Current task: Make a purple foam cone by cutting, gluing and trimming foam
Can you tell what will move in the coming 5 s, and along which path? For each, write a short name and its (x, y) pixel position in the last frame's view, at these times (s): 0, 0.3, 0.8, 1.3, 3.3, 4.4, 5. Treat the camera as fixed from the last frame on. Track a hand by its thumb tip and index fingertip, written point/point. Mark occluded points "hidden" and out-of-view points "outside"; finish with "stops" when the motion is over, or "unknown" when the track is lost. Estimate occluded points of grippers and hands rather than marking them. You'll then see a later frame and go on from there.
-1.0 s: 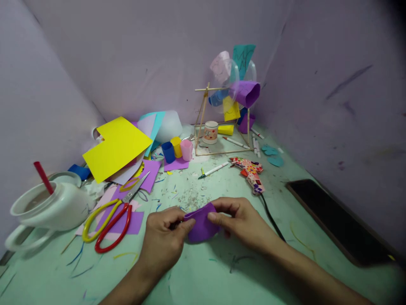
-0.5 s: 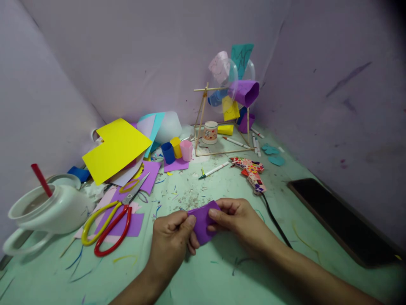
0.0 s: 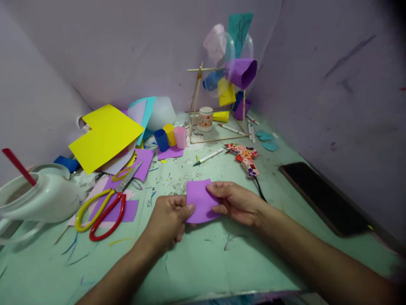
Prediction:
purple foam cone: (200, 202) (192, 195) (200, 203) (198, 208) (211, 193) stops
red and yellow handled scissors: (113, 197) (113, 197) (113, 197) (113, 197) (164, 200) (159, 206) (160, 207)
left hand: (198, 206)/(186, 217) (182, 198)/(175, 204) (189, 201)/(183, 193) (186, 202)/(186, 218) (162, 203)/(172, 180) (150, 208)/(165, 191) (150, 210)/(167, 195)
right hand: (204, 189)/(206, 190) (208, 183)/(203, 172) (202, 194)/(197, 200) (198, 199)/(196, 210) (206, 188)/(209, 189) (206, 193)/(206, 192) (206, 192)/(206, 192)

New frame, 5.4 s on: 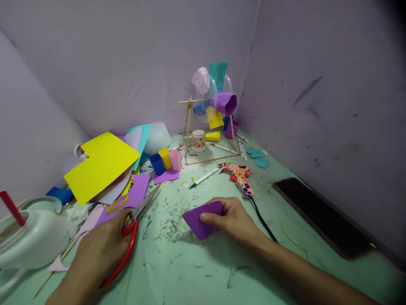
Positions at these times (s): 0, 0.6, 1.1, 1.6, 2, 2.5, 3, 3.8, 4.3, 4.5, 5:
purple foam cone: (202, 220) (197, 243) (189, 244) (196, 237) (196, 231) (199, 227) (205, 216) (202, 223) (201, 224) (202, 225) (200, 231)
red and yellow handled scissors: (131, 222) (137, 223) (128, 225) (128, 225) (134, 223) (125, 215) (163, 222) (167, 231) (166, 232) stops
left hand: (133, 222)/(135, 218) (143, 221)/(144, 220) (180, 238)/(177, 254) (165, 237)/(163, 243) (124, 240)/(130, 221) (119, 230)/(119, 208) (152, 234)/(167, 208) (151, 242)/(169, 217) (148, 245)/(166, 218) (147, 244)/(166, 218) (147, 242)/(166, 222)
right hand: (199, 218)/(202, 216) (201, 257)/(196, 259) (197, 219)/(188, 216) (194, 232)/(196, 235) (195, 223)/(197, 226) (197, 218)/(198, 222) (203, 207)/(204, 211) (200, 218)/(196, 219) (199, 220)/(195, 218) (200, 220)/(197, 220) (197, 226)/(198, 228)

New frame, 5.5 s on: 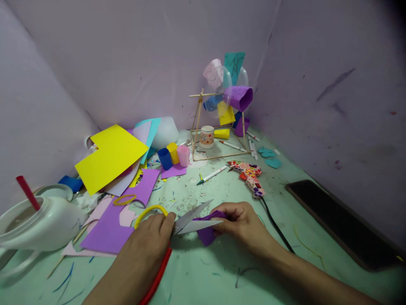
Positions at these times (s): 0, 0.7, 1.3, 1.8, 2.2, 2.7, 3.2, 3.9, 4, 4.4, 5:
purple foam cone: (209, 229) (209, 212) (187, 226) (207, 270) (217, 223) (222, 224) (220, 225) (221, 226) (221, 226) (223, 226) (219, 230)
red and yellow handled scissors: (172, 230) (165, 228) (157, 225) (193, 262) (182, 246) (173, 233) (174, 233) (175, 236) stops
right hand: (208, 224)/(208, 225) (210, 203)/(207, 207) (197, 249)/(186, 220) (200, 261)/(199, 260) (209, 225)/(208, 223) (215, 226)/(204, 227) (214, 227)/(203, 229) (219, 227)/(203, 233) (218, 227)/(204, 234) (216, 228)/(208, 240) (220, 232)/(205, 240)

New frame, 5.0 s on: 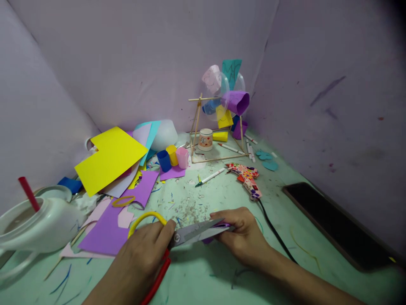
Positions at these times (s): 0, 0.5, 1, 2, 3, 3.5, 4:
purple foam cone: (216, 231) (210, 237) (210, 239) (199, 220) (185, 233) (196, 240) (196, 241)
red and yellow handled scissors: (173, 240) (172, 241) (171, 243) (135, 212) stops
left hand: (162, 242)/(176, 225) (163, 243)/(176, 228) (160, 244)/(176, 230) (174, 231)/(170, 213) (207, 245)/(196, 225) (202, 253)/(203, 231) (201, 251)/(203, 233)
right hand: (217, 234)/(202, 241) (215, 239)/(199, 240) (210, 239)/(199, 240) (205, 220)/(190, 206) (199, 239)/(195, 217) (198, 258)/(198, 237) (198, 257)/(205, 252)

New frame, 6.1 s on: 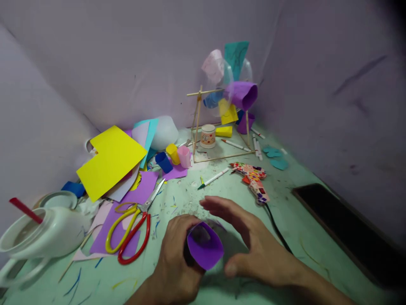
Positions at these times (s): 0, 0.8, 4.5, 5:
purple foam cone: (204, 246) (199, 238) hidden (152, 247)
purple foam square: (176, 173) (176, 173) (166, 175) (166, 174)
right hand: (219, 271)/(207, 200) (225, 214)/(220, 222) (177, 187)/(174, 178) (169, 191)/(168, 185)

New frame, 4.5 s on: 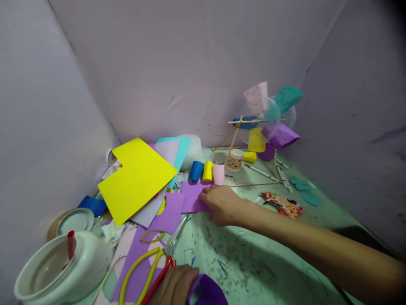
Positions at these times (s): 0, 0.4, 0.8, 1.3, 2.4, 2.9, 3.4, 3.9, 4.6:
purple foam cone: hidden (204, 298) (177, 281) hidden outside outside outside outside outside
purple foam square: (195, 197) (193, 195) (212, 232) outside outside stops
purple foam sheet with cutouts: (149, 240) (149, 240) (149, 240) (149, 240) (149, 240) (149, 240) (155, 244) (155, 230) (263, 264)
small pink foam cup: (219, 175) (219, 175) (230, 185) (224, 186) stops
right hand: (211, 214)/(206, 203) (201, 218)/(198, 210) (238, 235)/(236, 238) outside outside (300, 270)/(286, 260) (174, 200)/(174, 194) (183, 192)/(185, 195) (331, 295)/outside

